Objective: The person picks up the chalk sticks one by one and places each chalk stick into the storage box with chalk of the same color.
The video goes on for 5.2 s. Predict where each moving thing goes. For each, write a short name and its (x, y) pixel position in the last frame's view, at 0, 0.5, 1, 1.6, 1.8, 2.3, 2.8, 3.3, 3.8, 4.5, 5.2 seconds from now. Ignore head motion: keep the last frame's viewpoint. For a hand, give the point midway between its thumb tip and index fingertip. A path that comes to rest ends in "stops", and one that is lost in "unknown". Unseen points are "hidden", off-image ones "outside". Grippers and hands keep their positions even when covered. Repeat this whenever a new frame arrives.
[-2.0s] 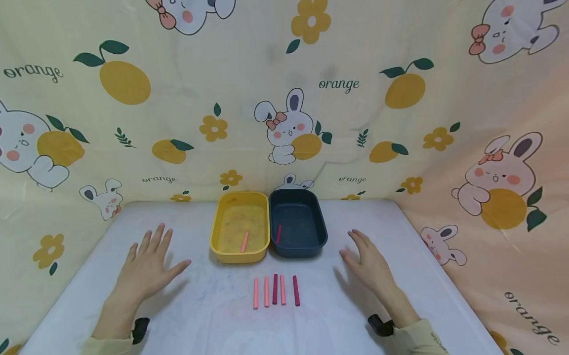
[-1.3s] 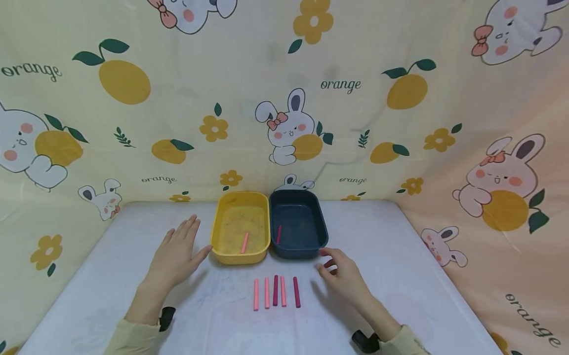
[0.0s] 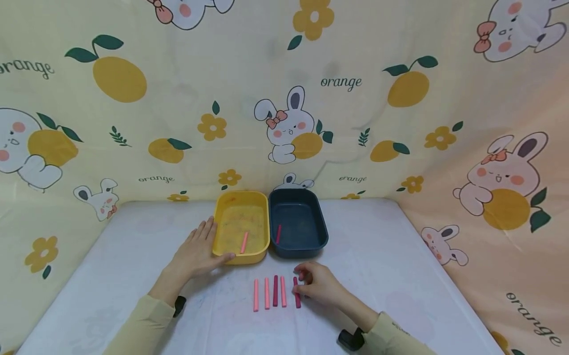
dark red chalk stick: (297, 293) (296, 293) (296, 292) (299, 291) (299, 284) (299, 262) (296, 240) (294, 227) (291, 227) (283, 231) (284, 233)
right hand: (298, 281) (296, 284) (297, 284) (300, 281) (301, 273) (303, 250) (302, 227) (300, 216) (295, 216) (288, 223) (290, 224)

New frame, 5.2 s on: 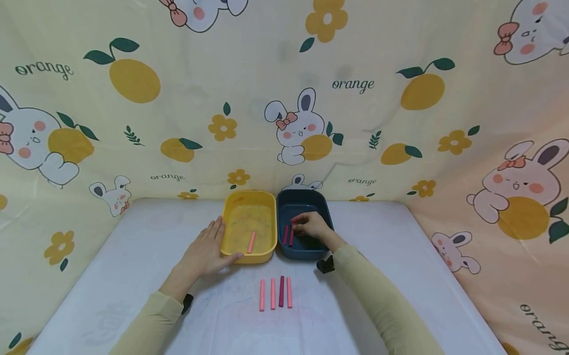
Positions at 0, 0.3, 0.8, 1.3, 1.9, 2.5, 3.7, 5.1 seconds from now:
right hand: (297, 225) (297, 227) (296, 227) (297, 226) (299, 220) (302, 225) (296, 277) (291, 286)

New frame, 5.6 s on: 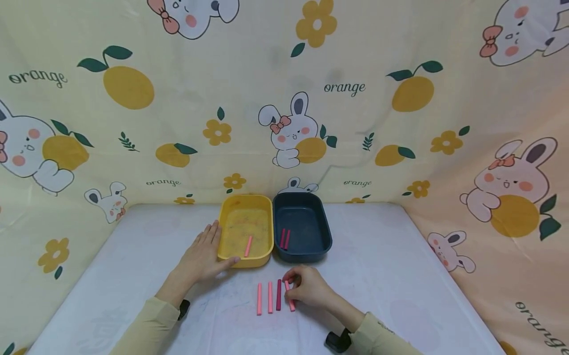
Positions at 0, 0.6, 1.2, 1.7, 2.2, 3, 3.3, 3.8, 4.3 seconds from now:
pink chalk stick: (290, 296) (290, 294) (282, 273) (272, 256) (255, 242) (233, 241) (229, 244) stops
right hand: (289, 288) (290, 285) (286, 263) (277, 245) (262, 232) (239, 230) (236, 232) stops

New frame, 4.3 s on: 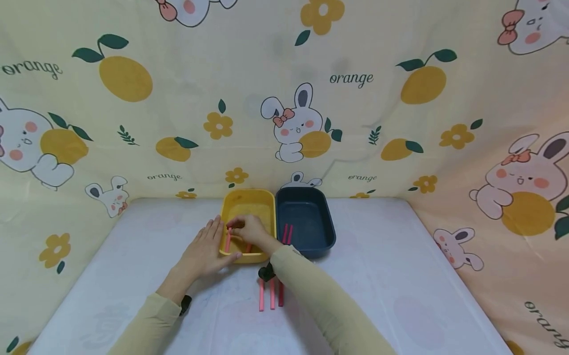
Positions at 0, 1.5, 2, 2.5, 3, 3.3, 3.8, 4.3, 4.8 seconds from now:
right hand: (234, 228) (235, 232) (236, 228) (243, 226) (256, 232) (265, 241) (282, 263) (284, 280) (284, 286)

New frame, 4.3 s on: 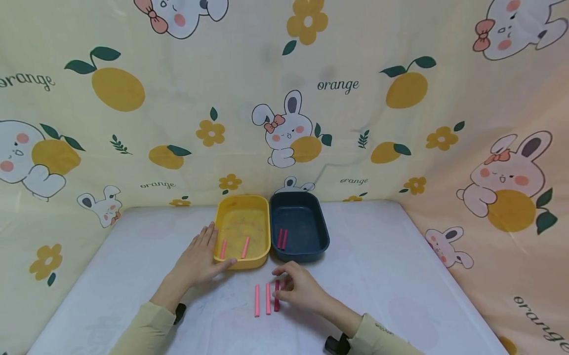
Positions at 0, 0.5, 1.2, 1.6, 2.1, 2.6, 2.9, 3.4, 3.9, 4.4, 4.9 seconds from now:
dark red chalk stick: (276, 296) (276, 296) (276, 295) (275, 295) (276, 295) (276, 295) (277, 294) (277, 283) (281, 266) (287, 247) (290, 233)
right hand: (279, 284) (278, 290) (277, 290) (275, 289) (277, 290) (277, 289) (277, 288) (280, 276) (285, 258) (292, 237) (296, 224)

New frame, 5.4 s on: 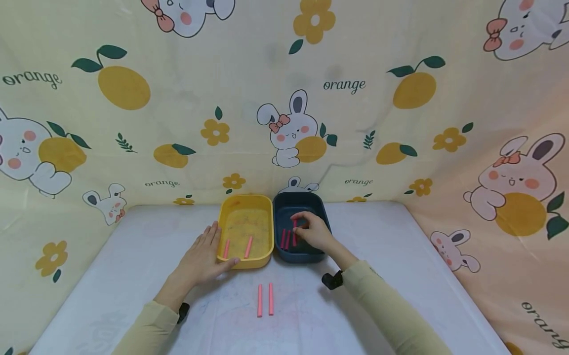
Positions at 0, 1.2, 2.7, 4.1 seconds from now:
right hand: (298, 225) (298, 232) (296, 227) (278, 272)

